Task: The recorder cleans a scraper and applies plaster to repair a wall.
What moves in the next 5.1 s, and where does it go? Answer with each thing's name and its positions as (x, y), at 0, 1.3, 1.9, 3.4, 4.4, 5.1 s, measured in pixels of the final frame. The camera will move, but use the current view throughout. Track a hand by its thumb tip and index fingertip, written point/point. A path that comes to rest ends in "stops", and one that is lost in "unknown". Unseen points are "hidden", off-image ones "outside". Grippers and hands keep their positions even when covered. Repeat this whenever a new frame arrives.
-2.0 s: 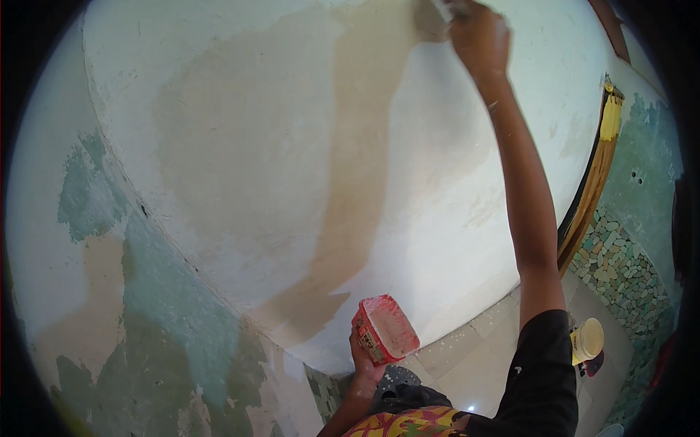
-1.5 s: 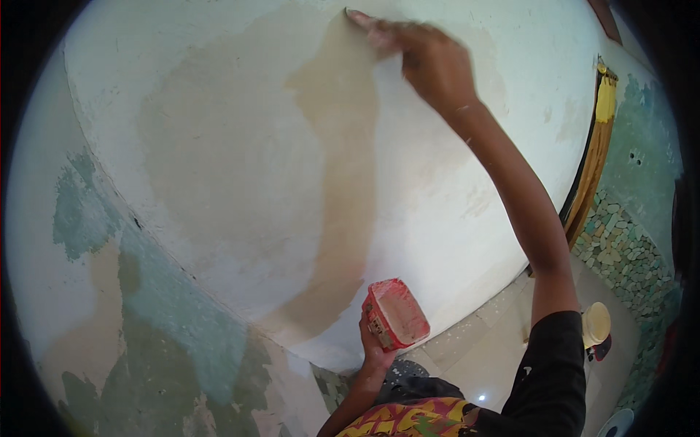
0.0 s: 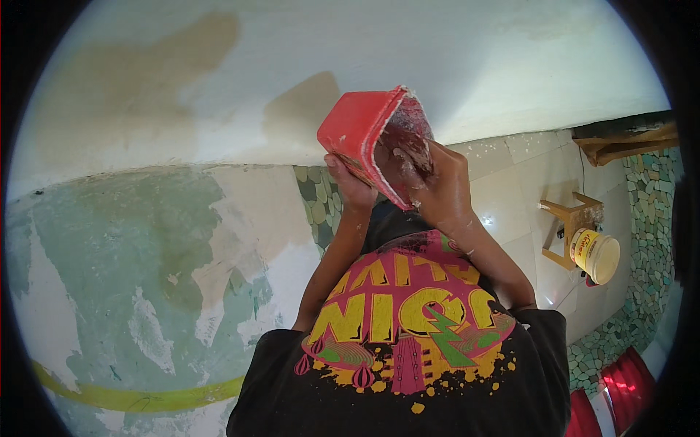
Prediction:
red plastic plaster tub: (370, 140) (373, 119) (379, 133) (389, 142) (393, 142) hidden
left hand: (315, 155)/(347, 121) (320, 126)/(359, 98) (326, 125)/(366, 101) (342, 123)/(385, 111) (345, 124)/(388, 111) unknown

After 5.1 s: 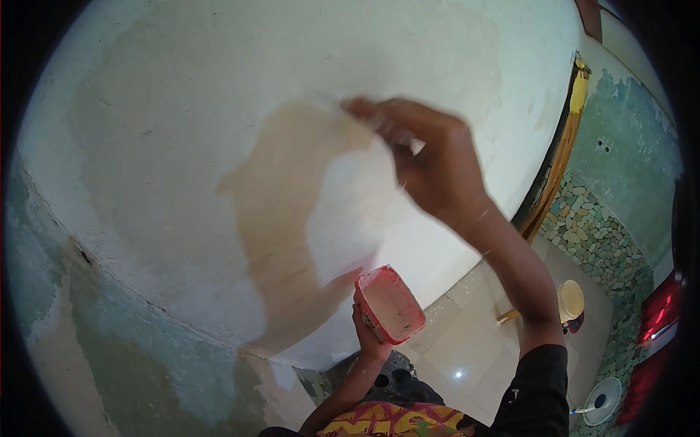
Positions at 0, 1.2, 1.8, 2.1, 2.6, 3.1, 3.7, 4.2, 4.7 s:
red plastic plaster tub: hidden (389, 300) (388, 303) (393, 304) (401, 310) (402, 304) (406, 309) (409, 312) (410, 313)
red plastic scraper: (370, 115) (436, 39) (371, 118) (330, 128) (286, 171) (344, 129) (375, 40) outside outside
right hand: (396, 130)/(364, 94) (450, 65)/(404, 27) (404, 119)/(373, 91) (368, 147)/(336, 106) (315, 177)/(283, 146) (383, 109)/(329, 93) (405, 41)/(361, 19) outside outside

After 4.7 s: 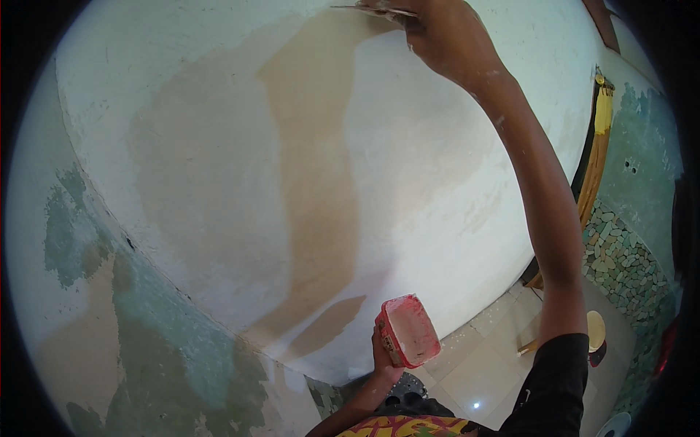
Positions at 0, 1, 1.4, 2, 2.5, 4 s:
red plastic scraper: (377, 11) (398, 38) (384, 47) (359, 86) (366, 46) (377, 64)
right hand: (407, 27)/(365, 12) (436, 42)/(402, 33) (425, 63)/(395, 43) (396, 93)/(368, 82) (393, 57)/(364, 42) (399, 66)/(361, 69)

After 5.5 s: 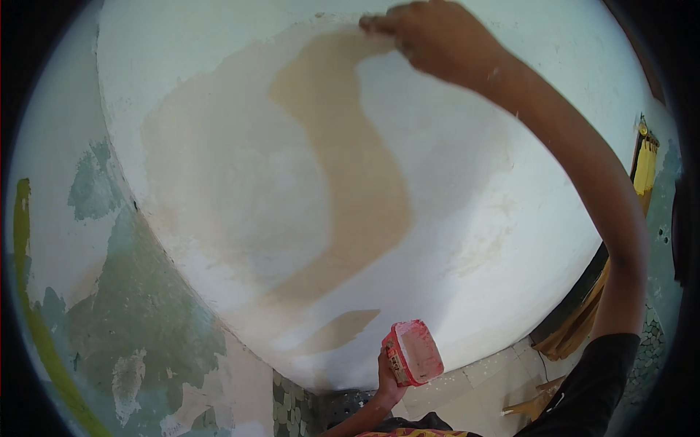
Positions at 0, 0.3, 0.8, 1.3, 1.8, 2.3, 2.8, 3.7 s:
red plastic scraper: (377, 31) (346, 77) (341, 72) (351, 65) (374, 43) (379, 52) (397, 79) (439, 71)
right hand: (400, 34)/(372, 27) (385, 68)/(363, 68) (377, 72)/(363, 72) (386, 62)/(363, 60) (412, 48)/(388, 39) (408, 52)/(387, 42) (422, 71)/(399, 63) (466, 86)/(438, 60)

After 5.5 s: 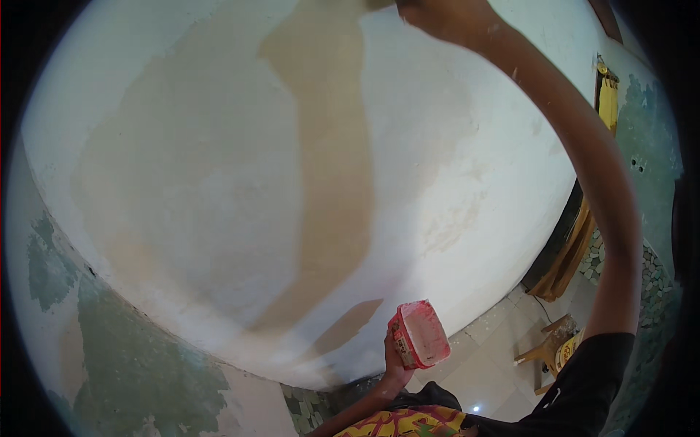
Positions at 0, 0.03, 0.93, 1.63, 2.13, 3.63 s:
red plastic plaster tub: (420, 334) (420, 335) (422, 336) (416, 343) (413, 348) hidden
red plastic scraper: (370, 3) (369, 3) (434, 15) (444, 139) (414, 243) (421, 157)
left hand: (389, 327)/(408, 316) (389, 328)/(407, 316) (391, 332)/(409, 320) (387, 341)/(404, 330) (383, 348)/(399, 334) unknown
right hand: (399, 0)/outside (403, 9)/(365, 3) (437, 24)/(407, 10) (456, 155)/(429, 141) (430, 255)/(415, 242) (421, 180)/(423, 155)

